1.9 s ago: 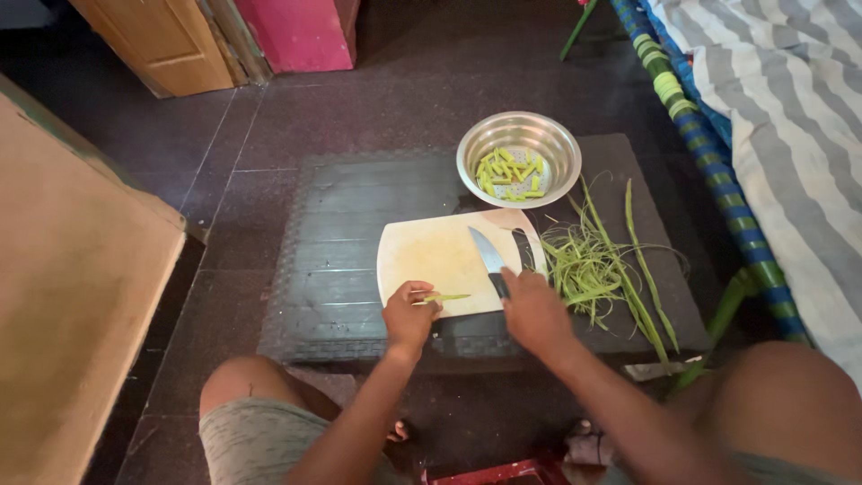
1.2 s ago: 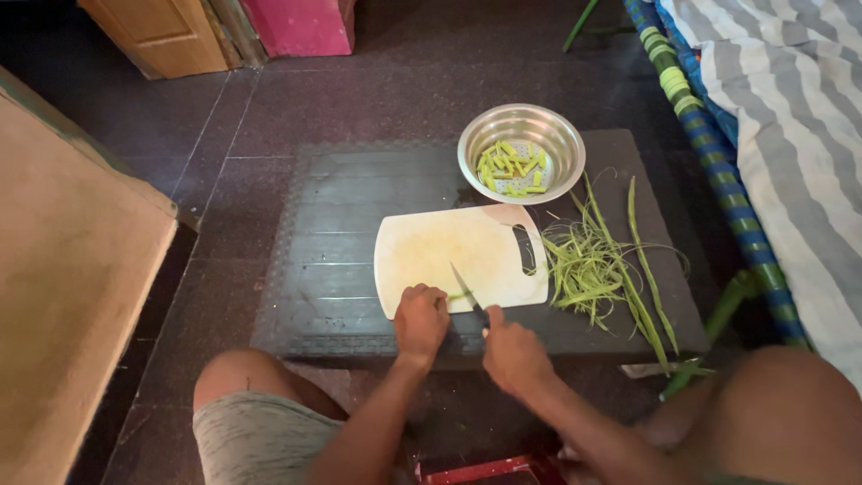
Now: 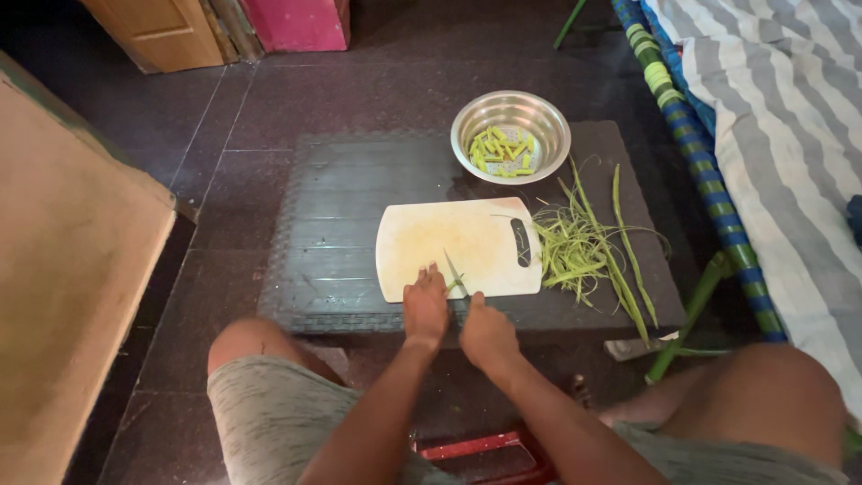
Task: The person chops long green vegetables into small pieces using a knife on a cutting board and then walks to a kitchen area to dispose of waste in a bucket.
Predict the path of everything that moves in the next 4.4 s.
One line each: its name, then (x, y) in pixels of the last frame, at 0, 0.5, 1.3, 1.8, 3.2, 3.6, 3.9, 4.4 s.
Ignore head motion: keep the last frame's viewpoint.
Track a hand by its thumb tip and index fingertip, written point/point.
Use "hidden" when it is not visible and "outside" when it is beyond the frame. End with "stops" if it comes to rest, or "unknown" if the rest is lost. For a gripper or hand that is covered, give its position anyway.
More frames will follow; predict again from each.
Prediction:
black-handled kitchen knife: (462, 284) (453, 281) (508, 312) (514, 323) (528, 319) (571, 309) (611, 285) (498, 319)
short green drumstick piece: (451, 286) (449, 307) (479, 358) (483, 359) (491, 344) (451, 333) (458, 331) (478, 348)
left hand: (441, 293)/(439, 277) (439, 306)/(435, 286) (463, 358)/(466, 355) (473, 362)/(472, 357) (480, 341)/(480, 339) (437, 329)/(439, 326) (447, 333)/(447, 327) (470, 339)/(472, 340)
right hand: (474, 325)/(480, 305) (456, 311)/(466, 297) (491, 354)/(492, 355) (499, 354)/(499, 357) (509, 344)/(505, 352) (547, 336)/(547, 340) (587, 315)/(583, 320) (494, 365)/(497, 355)

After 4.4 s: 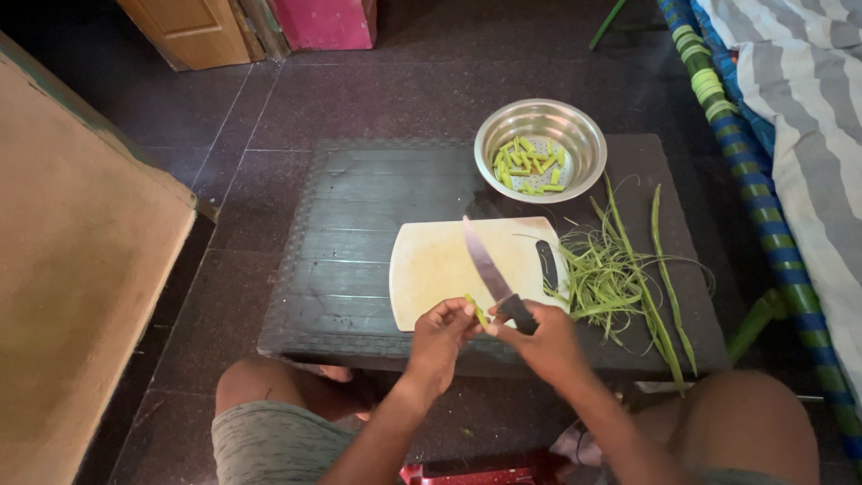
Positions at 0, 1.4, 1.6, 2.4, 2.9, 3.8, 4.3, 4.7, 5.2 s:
black-handled kitchen knife: (497, 284) (506, 275) (503, 277) (484, 290) (483, 294) (519, 271) (495, 274) (505, 262) (545, 260)
short green drumstick piece: (478, 313) (491, 322) (492, 330) (488, 336) (486, 330) (495, 317) (478, 309) (474, 309) hidden
left hand: (471, 305)/(473, 306) (492, 330)/(489, 320) (489, 323)/(488, 320) (480, 322)/(481, 321) (484, 325)/(479, 325) (493, 317)/(496, 305) (464, 304)/(472, 299) (470, 313)/(468, 309) (427, 222)/(421, 210)
right hand: (494, 328)/(496, 319) (499, 316)/(501, 315) (501, 317)/(501, 313) (492, 325)/(493, 314) (493, 333)/(493, 318) (502, 312)/(501, 312) (494, 319)/(495, 313) (498, 303)/(495, 300) (531, 288)/(520, 292)

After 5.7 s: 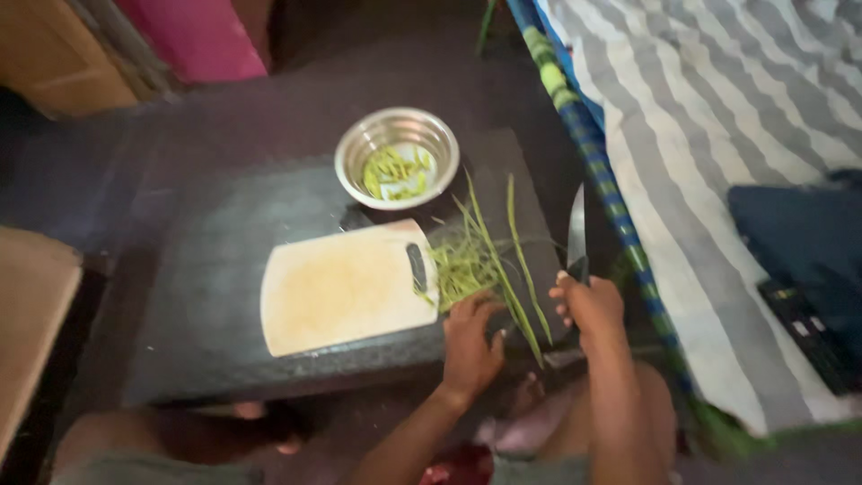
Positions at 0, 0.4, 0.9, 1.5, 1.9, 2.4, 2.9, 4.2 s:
black-handled kitchen knife: (576, 252) (585, 242) (571, 245) (553, 250) (499, 272) (505, 280) (347, 335) (374, 261)
long green drumstick pod: (501, 269) (501, 269) (501, 269) (500, 254) (420, 294) (276, 288) (338, 332) (346, 283)
bunch of green vegetable peels: (463, 265) (463, 265) (463, 265) (463, 265) (463, 265) (463, 265) (463, 265) (482, 294)
left hand: (499, 338)/(501, 308) (524, 355)/(537, 320) (525, 330)/(536, 304) (513, 322)/(530, 309) (383, 328)/(396, 313) (165, 331)/(165, 323) (252, 336)/(250, 330) (458, 337)/(455, 299)
right hand: (559, 276)/(556, 286) (554, 282)/(566, 289) (551, 287)/(559, 287) (524, 271)/(523, 276) (488, 277)/(485, 273) (512, 295)/(510, 308) (428, 348)/(435, 322) (476, 361)/(468, 283)

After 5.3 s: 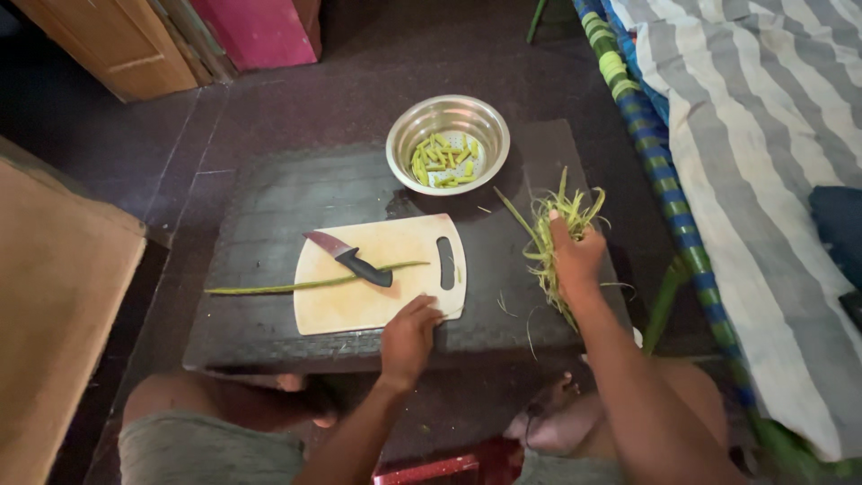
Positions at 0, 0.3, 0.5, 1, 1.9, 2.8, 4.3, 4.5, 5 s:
white cutting board: (380, 273) (380, 273) (380, 273) (394, 274) (394, 274) (366, 300) stops
bunch of green vegetable peels: (566, 240) (566, 242) (563, 239) (555, 241) (553, 251) (555, 234) (500, 288) (501, 293) (542, 278)
left hand: (436, 317)/(439, 312) (451, 297)/(450, 293) (464, 294)/(469, 297) (449, 282)/(457, 276) (484, 279)/(466, 281) (485, 295)/(482, 287) (483, 262)/(476, 249) (479, 273)/(470, 239) (435, 307)/(437, 292)
right hand: (554, 215)/(557, 232) (561, 217)/(560, 229) (557, 217)/(557, 226) (543, 219)/(552, 237) (534, 230)/(538, 242) (549, 207)/(548, 216) (482, 265)/(483, 276) (485, 270)/(484, 277) (526, 245)/(521, 251)

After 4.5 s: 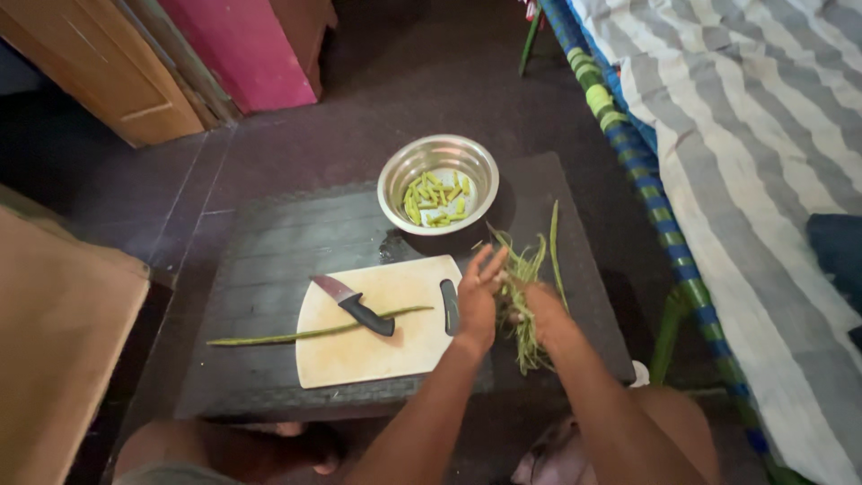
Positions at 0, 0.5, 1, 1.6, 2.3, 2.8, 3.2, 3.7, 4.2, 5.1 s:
white cutting board: (379, 321) (379, 321) (400, 305) (403, 317) (400, 311) (384, 307) (388, 331) stops
bunch of green vegetable peels: (521, 299) (564, 286) (563, 292) (564, 298) (567, 289) (566, 284) (565, 290) (577, 290) (581, 281) (574, 288)
small green vegetable scraps: hidden hidden hidden hidden hidden (473, 292) (473, 292) (473, 292) (473, 292) (492, 317)
left hand: (500, 279)/(492, 245) (456, 312)/(458, 296) (460, 311)/(456, 313) (464, 315)/(467, 298) (480, 338)/(455, 332) (463, 329)/(442, 301) (512, 329)/(471, 300) (518, 299)/(484, 243) (503, 337)/(472, 294) (480, 320)/(481, 321)
right hand: (506, 276)/(505, 283) (548, 252)/(542, 258) (544, 257)/(546, 268) (547, 264)/(550, 276) (553, 260)/(555, 269) (554, 252)/(552, 259) (550, 261)/(551, 272) (565, 256)/(564, 267) (578, 245)/(571, 251) (569, 253)/(563, 263)

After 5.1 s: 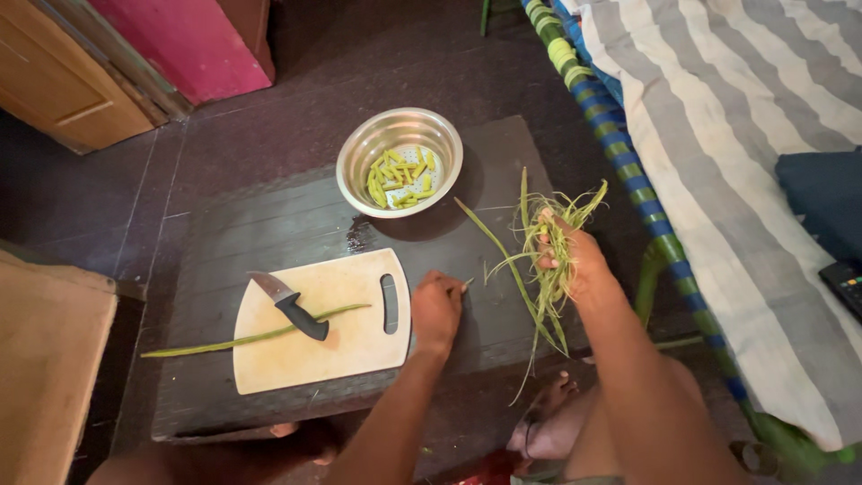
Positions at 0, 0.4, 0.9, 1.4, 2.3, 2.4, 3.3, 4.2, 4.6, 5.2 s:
bunch of green vegetable peels: (555, 249) (552, 260) (549, 272) (530, 344) outside outside hidden hidden hidden hidden
small green vegetable scraps: (466, 284) (473, 276) (466, 317) (459, 358) outside outside hidden hidden hidden hidden
left hand: (459, 286)/(461, 286) (461, 283)/(466, 282) (482, 299)/(480, 303) (463, 358)/(458, 365) outside outside unknown
right hand: (550, 214)/(544, 224) (548, 223)/(540, 232) (547, 238)/(538, 245) (522, 305)/(515, 312) outside outside unknown

